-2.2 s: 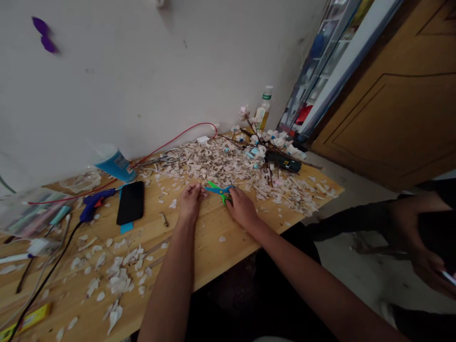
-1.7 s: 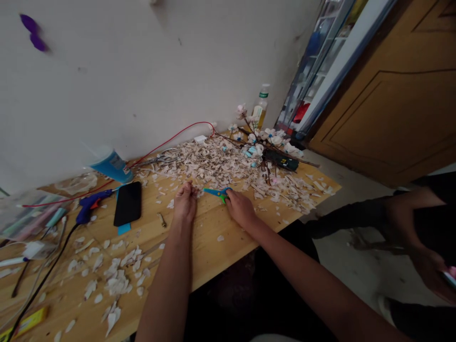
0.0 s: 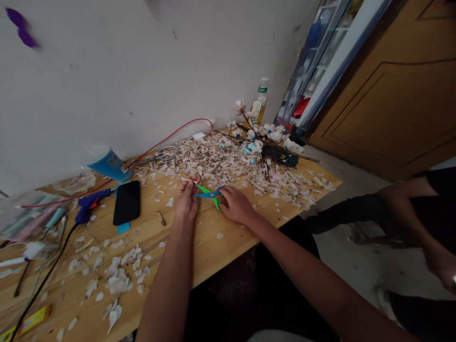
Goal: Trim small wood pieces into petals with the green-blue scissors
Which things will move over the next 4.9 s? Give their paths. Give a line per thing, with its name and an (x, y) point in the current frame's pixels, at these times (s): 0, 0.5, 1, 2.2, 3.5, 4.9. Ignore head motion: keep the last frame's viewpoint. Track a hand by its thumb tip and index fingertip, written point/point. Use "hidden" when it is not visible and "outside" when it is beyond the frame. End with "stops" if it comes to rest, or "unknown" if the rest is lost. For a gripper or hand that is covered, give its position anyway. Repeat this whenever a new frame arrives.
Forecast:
small pale wood piece: (190, 181) (187, 181) (190, 181) (197, 185) (201, 181) (208, 185)
left hand: (192, 180)/(191, 181) (193, 181)/(190, 181) (194, 182)/(191, 181) (198, 184)/(193, 184) (197, 189)/(200, 184) (214, 192)/(213, 188)
right hand: (221, 204)/(217, 194) (221, 204)/(217, 194) (220, 205)/(217, 195) (219, 208)/(220, 204) stops

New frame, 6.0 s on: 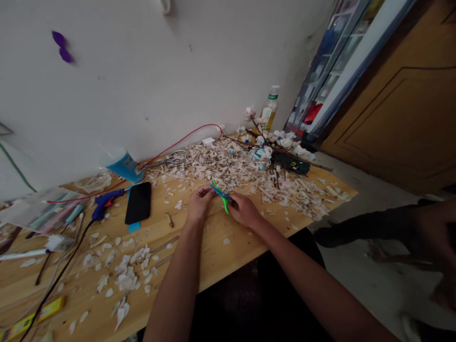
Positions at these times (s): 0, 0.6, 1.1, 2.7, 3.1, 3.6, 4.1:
green-blue scissors: (223, 196) (223, 198) (225, 196) (284, 250) (285, 247) (289, 247) (284, 246)
left hand: (216, 191)/(213, 189) (217, 193)/(213, 192) (216, 193)/(214, 189) (244, 218)/(252, 212) (229, 183)/(220, 168) (228, 155)/(225, 155) (239, 166)/(233, 159)
right hand: (227, 206)/(227, 205) (226, 207)/(227, 206) (229, 205)/(228, 204) (289, 255)/(278, 241) (289, 253)/(278, 239) (291, 251)/(280, 236) (288, 251)/(275, 232)

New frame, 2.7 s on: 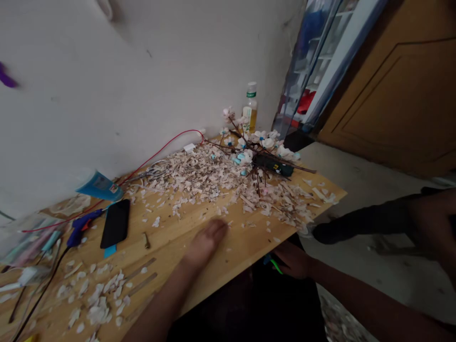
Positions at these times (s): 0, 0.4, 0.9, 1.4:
left hand: (223, 235)/(232, 228) (207, 196)/(197, 181) (204, 167)/(203, 165) (221, 175)/(215, 166)
right hand: (278, 267)/(267, 252) (279, 264)/(268, 248) (279, 263)/(268, 246) (277, 262)/(263, 242)

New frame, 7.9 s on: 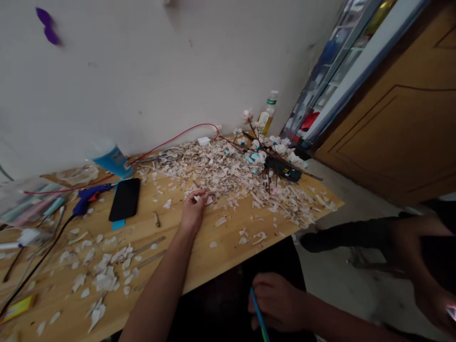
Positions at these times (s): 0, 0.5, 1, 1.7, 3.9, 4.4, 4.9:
green-blue scissors: hidden (221, 201) (227, 193) (234, 197) (223, 207) (218, 199) (214, 200)
small pale wood piece: (199, 198) (206, 199) (209, 197) (213, 194) hidden (196, 193) (197, 192)

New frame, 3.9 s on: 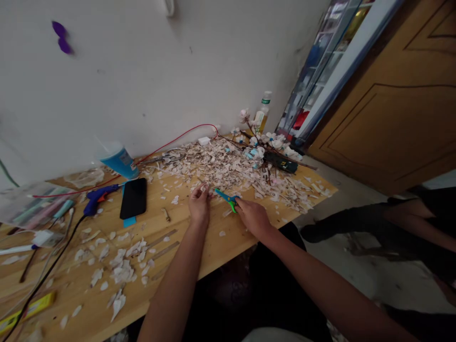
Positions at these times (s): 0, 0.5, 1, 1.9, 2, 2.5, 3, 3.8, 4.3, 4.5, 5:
green-blue scissors: (229, 199) (224, 192) (220, 194) (222, 191) (223, 191) (221, 195) stops
right hand: (237, 207)/(234, 202) (228, 203)/(228, 190) (227, 203)/(224, 192) (228, 200)/(225, 192) (227, 199)/(225, 192) (227, 203)/(224, 196) stops

